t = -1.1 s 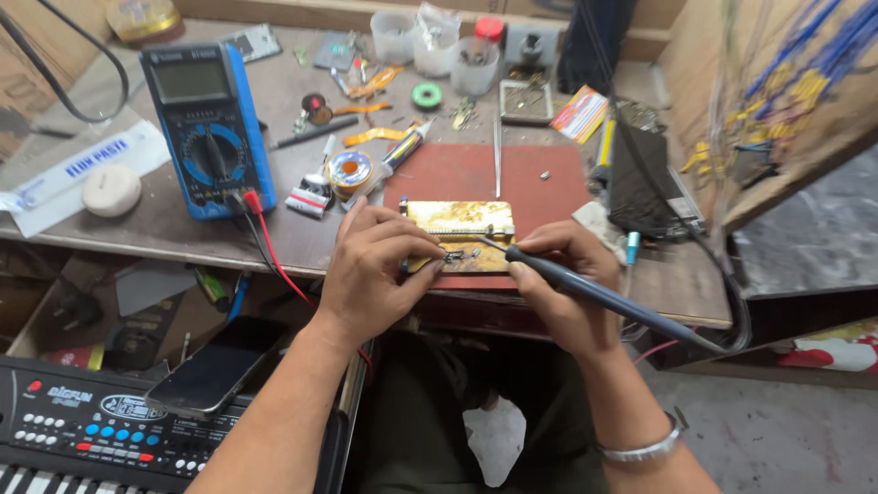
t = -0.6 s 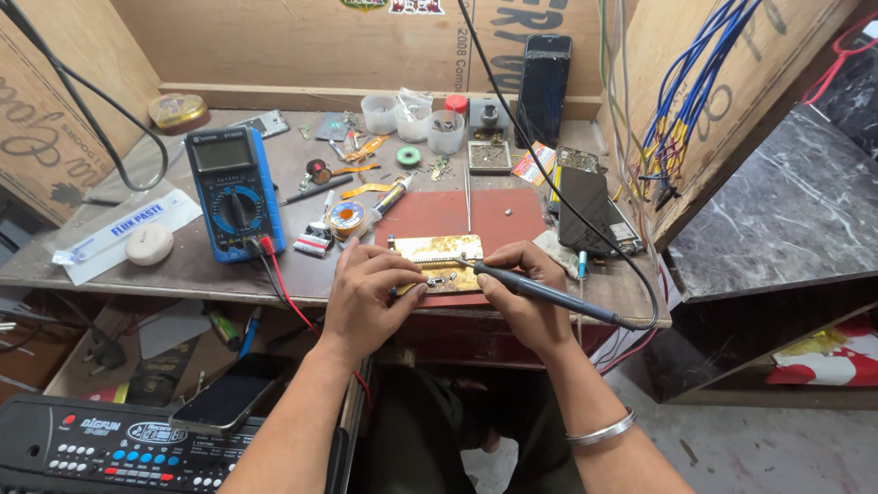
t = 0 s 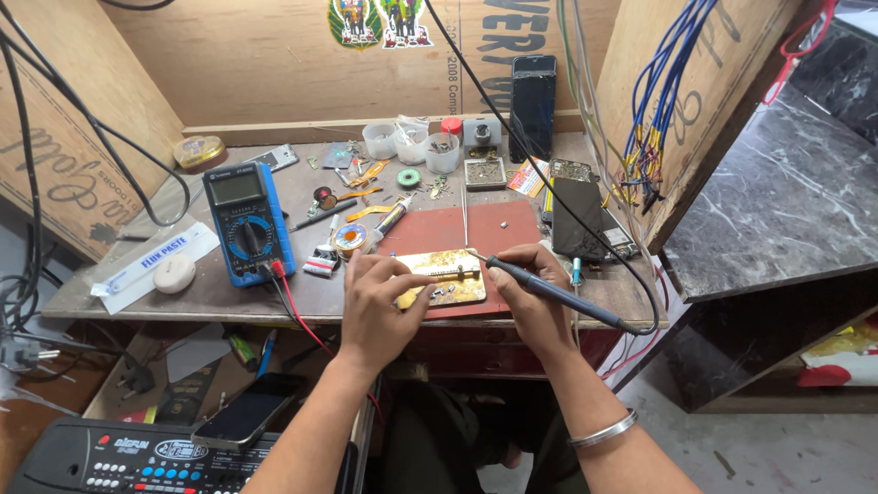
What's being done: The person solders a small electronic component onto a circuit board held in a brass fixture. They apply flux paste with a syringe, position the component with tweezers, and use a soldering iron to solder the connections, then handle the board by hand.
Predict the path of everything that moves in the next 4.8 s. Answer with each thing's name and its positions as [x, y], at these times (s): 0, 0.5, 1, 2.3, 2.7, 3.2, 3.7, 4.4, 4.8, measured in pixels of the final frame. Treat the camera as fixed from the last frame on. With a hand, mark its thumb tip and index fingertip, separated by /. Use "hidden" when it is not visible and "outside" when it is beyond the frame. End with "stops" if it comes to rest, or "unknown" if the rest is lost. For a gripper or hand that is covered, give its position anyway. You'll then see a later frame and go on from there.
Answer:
blue-grey soldering iron: [551, 291] [558, 293] [555, 290] [555, 284] [565, 289] [560, 286] [559, 283] [538, 262] [527, 248]
tiny silver connector: [503, 224] [503, 224] [503, 224] hidden hidden hidden [442, 281] [448, 273] [451, 269]
small dark circuit board: [442, 292] hidden hidden [435, 282] [435, 282] [435, 282] [430, 282] [434, 265] [436, 256]
left hand: [433, 291]/[430, 285] [455, 290]/[446, 288] [451, 289]/[443, 287] [497, 220]/[499, 216] [463, 194]/[460, 188] [425, 278]/[421, 274] [433, 281]/[429, 282] [448, 272]/[451, 245] [447, 269]/[451, 240]

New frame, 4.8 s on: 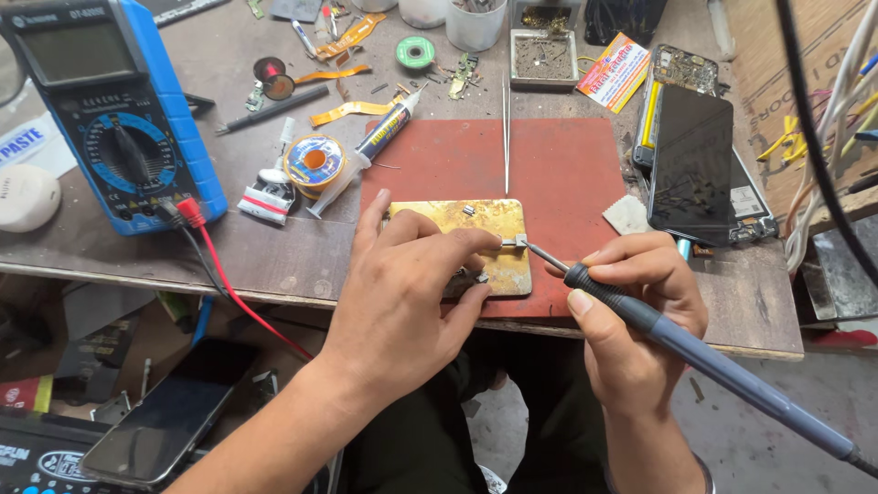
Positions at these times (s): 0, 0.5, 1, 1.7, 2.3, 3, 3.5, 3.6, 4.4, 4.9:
blue-grey soldering iron: [679, 342] [672, 310] [631, 126] outside stops
tiny silver connector: [481, 277] [451, 291] [416, 306] [406, 310] [424, 320] [443, 305] [450, 279] stops
tiny silver connector: [469, 210] [469, 210] [469, 210] [469, 210] [450, 207] [476, 245] [495, 272] [498, 271] [498, 279] [496, 283]
small dark circuit board: [464, 276] hidden hidden [374, 316] hidden hidden [432, 282] [433, 278] hidden hidden
left hand: [479, 291]/[493, 245] [439, 291]/[456, 283] [392, 316]/[396, 313] [388, 311]/[380, 301] [404, 317]/[391, 316] [431, 320]/[422, 308] [436, 296]/[426, 283] stops
right hand: [582, 295]/[600, 283] [573, 276]/[600, 259] [577, 97]/[566, 75] [502, 21]/outside [444, 239]/[432, 223] [485, 303]/[485, 286] [491, 289]/[486, 263] stops

